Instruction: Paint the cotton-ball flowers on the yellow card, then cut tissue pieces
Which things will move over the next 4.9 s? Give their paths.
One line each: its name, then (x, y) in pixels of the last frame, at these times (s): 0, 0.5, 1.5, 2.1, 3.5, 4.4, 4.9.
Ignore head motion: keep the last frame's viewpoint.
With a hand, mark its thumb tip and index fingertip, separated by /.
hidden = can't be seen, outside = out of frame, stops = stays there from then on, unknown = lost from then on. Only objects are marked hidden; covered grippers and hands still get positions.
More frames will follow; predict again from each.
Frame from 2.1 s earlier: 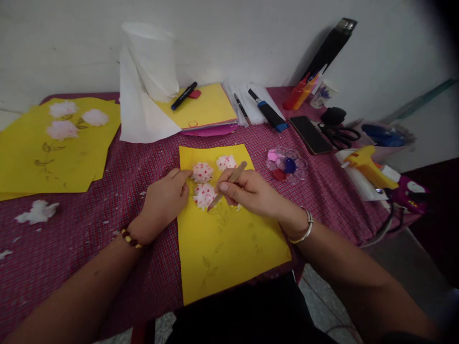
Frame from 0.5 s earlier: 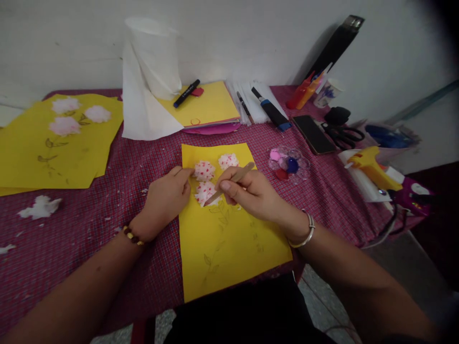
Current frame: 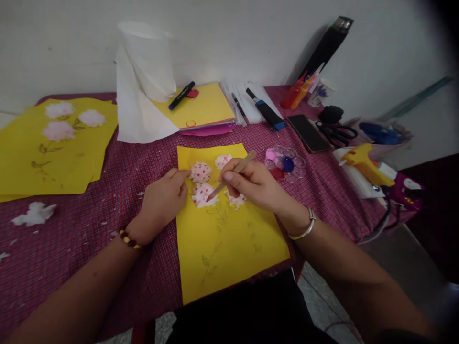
wooden craft stick: (231, 177) (229, 176) (265, 177) (274, 168) (262, 189) (267, 177) (248, 153)
right hand: (222, 175)/(224, 186) (220, 173)/(224, 182) (259, 176)/(255, 186) (269, 165)/(262, 176) (256, 190)/(254, 202) (263, 173)/(262, 182) (242, 151)/(242, 162)

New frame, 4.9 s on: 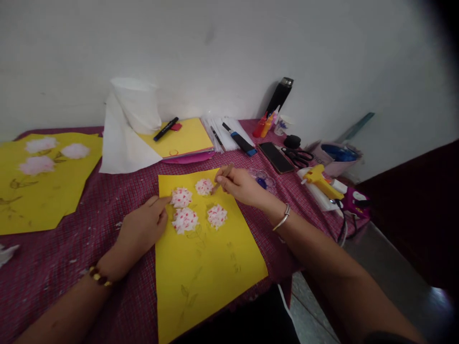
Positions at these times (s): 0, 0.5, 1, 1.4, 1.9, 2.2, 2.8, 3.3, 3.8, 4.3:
wooden craft stick: (222, 180) (222, 165) (241, 163) (235, 194) (233, 212) (236, 207) (242, 203) (237, 207) (242, 201) (230, 207)
right hand: (216, 178)/(217, 187) (218, 161)/(217, 167) (236, 156)/(235, 165) (230, 189)/(231, 198) (227, 210)/(229, 221) (230, 207)/(233, 216) (236, 200)/(236, 207) (233, 206)/(233, 213) (237, 198)/(237, 205) (225, 205)/(224, 213)

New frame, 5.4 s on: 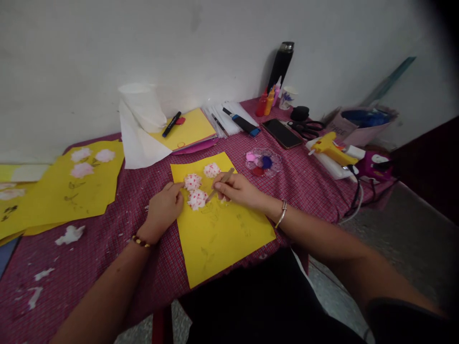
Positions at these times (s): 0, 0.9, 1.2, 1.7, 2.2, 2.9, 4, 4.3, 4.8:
wooden craft stick: (219, 184) (247, 158) (250, 153) (276, 137) (252, 157) (243, 162) (245, 164) (290, 124) (280, 145)
yellow card with four dotted flowers: (217, 214) (217, 214) (217, 214) (208, 197) (218, 196) (214, 207) (213, 213) (211, 214) (216, 221)
left hand: (179, 194)/(184, 185) (178, 188)/(168, 170) (179, 187)/(180, 189) (171, 186)/(169, 184) (176, 185)/(176, 184) (178, 191)/(171, 205) (181, 189)/(185, 189) (181, 190)/(183, 192) (184, 191)/(185, 198)
right hand: (214, 185)/(216, 192) (242, 151)/(240, 159) (247, 145)/(245, 154) (269, 132)/(260, 133) (242, 156)/(236, 161) (238, 164)/(237, 167) (238, 164)/(237, 166) (291, 121)/(277, 121) (283, 132)/(274, 147)

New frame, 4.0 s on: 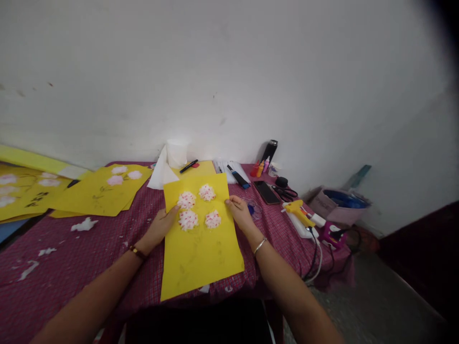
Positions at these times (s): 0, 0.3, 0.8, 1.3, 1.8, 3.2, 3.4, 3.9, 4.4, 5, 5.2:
wooden craft stick: (232, 203) (263, 184) (260, 197) (258, 198) (256, 199) (233, 191) (229, 195) (225, 198) stops
yellow card with four dotted flowers: (200, 232) (198, 235) (200, 242) stops
left hand: (183, 208)/(184, 211) (182, 210)/(182, 214) (184, 211)/(181, 219) (185, 211)/(184, 219) (185, 211)/(183, 218) (185, 214)/(180, 223) (185, 213)/(180, 222) (184, 213)/(179, 223) (185, 213)/(179, 223) (184, 212)/(182, 212) (182, 213)/(181, 211)
right hand: (227, 201)/(226, 203) (263, 182)/(257, 181) (261, 188)/(256, 198) unknown

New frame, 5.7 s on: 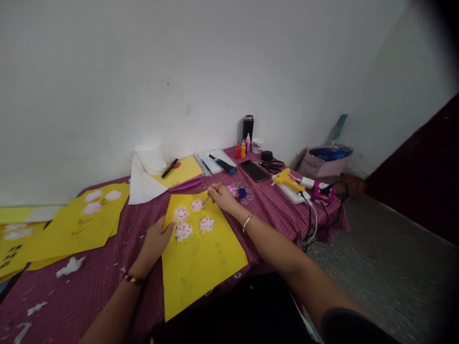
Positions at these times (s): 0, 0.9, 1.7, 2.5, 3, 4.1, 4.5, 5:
wooden craft stick: (209, 195) (207, 198) (207, 198) (207, 198) (206, 197) (203, 202) (203, 201) (206, 197)
right hand: (208, 189)/(209, 196) (204, 194)/(204, 202) (205, 195)/(206, 201) (204, 194)/(204, 198) (206, 192)/(205, 197) (201, 199)/(200, 206) (201, 199)/(199, 205) (204, 195)/(202, 201)

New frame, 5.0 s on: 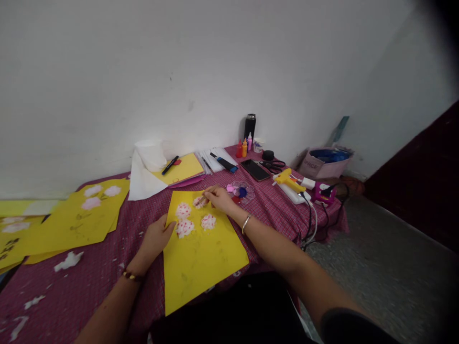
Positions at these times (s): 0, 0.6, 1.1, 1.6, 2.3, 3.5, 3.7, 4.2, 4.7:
wooden craft stick: (207, 195) (209, 195) (212, 193) (209, 191) (210, 194) (211, 193) (214, 189) (211, 192) (211, 193)
left hand: (174, 221)/(175, 220) (174, 221)/(174, 224) (174, 221)/(174, 223) (175, 222)/(174, 224) (175, 222)/(174, 226) (176, 223)/(169, 230) stops
right hand: (205, 193)/(202, 198) (207, 193)/(206, 198) (209, 191)/(208, 194) (207, 190)/(208, 191) (207, 193)/(207, 195) (210, 191)/(209, 193) (211, 188)/(211, 191) (209, 190)/(208, 193) (209, 192)/(207, 194)

